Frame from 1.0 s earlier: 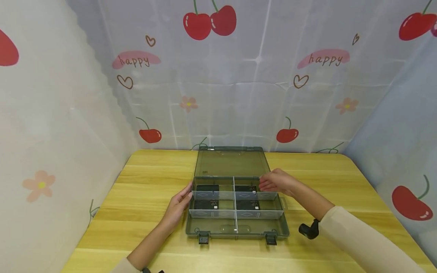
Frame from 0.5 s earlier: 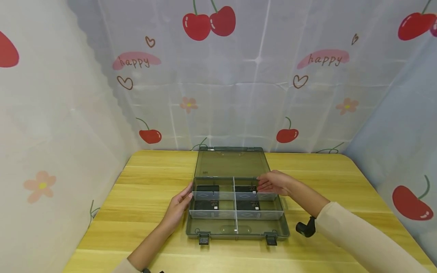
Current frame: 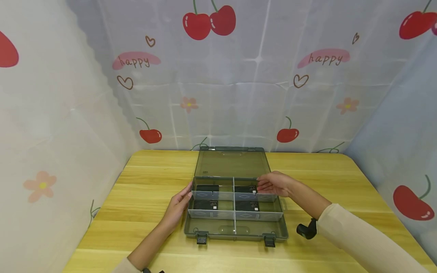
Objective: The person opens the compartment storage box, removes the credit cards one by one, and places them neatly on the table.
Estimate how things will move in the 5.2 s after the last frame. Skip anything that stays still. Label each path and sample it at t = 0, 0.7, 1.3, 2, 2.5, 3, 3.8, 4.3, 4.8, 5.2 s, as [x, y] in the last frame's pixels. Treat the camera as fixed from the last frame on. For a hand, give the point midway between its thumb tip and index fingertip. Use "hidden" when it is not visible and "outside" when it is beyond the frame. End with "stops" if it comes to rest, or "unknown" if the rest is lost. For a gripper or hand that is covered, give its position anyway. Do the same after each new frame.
black credit card: [246, 190] [246, 189] [245, 188] [245, 187] [245, 187] [247, 185] [252, 183] [256, 179] [261, 176] [265, 175]
right hand: [259, 182] [258, 182] [256, 182] [254, 183] [254, 181] [258, 178] [265, 177] [270, 173] [275, 171] [278, 169]

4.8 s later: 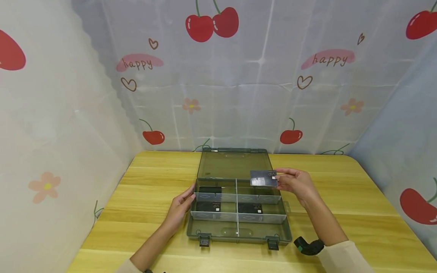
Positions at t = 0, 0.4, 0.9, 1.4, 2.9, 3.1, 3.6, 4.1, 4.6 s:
black credit card: [264, 178] [268, 177] [274, 175] [283, 173] [299, 174] [299, 175] [300, 178] [300, 180] [299, 181]
right hand: [278, 173] [281, 171] [288, 169] [296, 167] [311, 170] [312, 171] [312, 174] stops

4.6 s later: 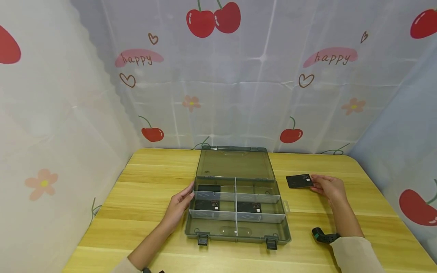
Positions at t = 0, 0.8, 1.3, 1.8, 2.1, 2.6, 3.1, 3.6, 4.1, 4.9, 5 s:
right hand: [313, 176] [316, 176] [318, 175] [314, 167] [311, 164] [304, 163] [293, 164] [280, 170] [273, 182] [267, 199] [266, 200]

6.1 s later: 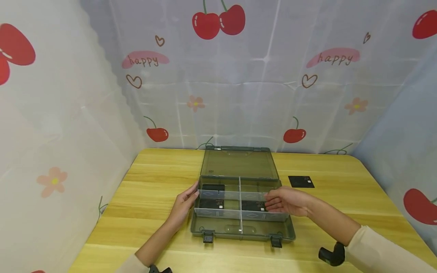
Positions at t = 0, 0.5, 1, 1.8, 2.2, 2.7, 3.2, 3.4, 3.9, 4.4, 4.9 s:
black credit card: [253, 206] [253, 206] [253, 206] [252, 204] [252, 203] [252, 202] [254, 201] [255, 200] [259, 196] [264, 187] [272, 178]
right hand: [267, 197] [268, 197] [268, 198] [263, 196] [261, 196] [260, 197] [265, 194] [266, 193] [271, 189] [277, 180] [284, 173]

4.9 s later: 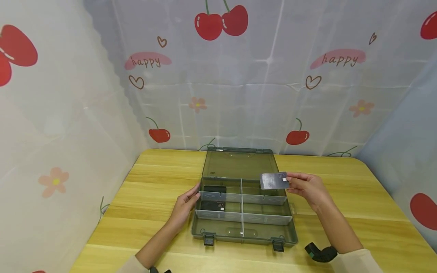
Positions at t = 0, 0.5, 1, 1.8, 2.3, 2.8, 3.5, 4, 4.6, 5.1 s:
black credit card: [274, 180] [284, 175] [291, 173] [301, 171] [305, 170] [312, 172] [318, 176] [322, 178] [328, 180] [330, 183]
right hand: [287, 176] [297, 172] [305, 170] [315, 169] [320, 169] [326, 171] [332, 175] [336, 177] [342, 181] [344, 182]

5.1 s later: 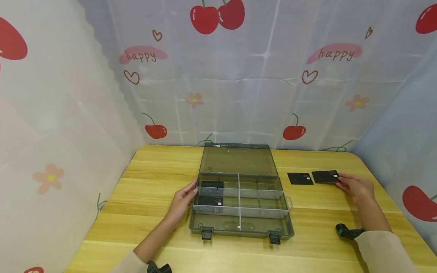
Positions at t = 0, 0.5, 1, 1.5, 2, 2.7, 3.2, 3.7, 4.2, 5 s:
right hand: [340, 176] [340, 177] [338, 176] [337, 175] [339, 177] [340, 177] [340, 177] [340, 177] [339, 174] [317, 166]

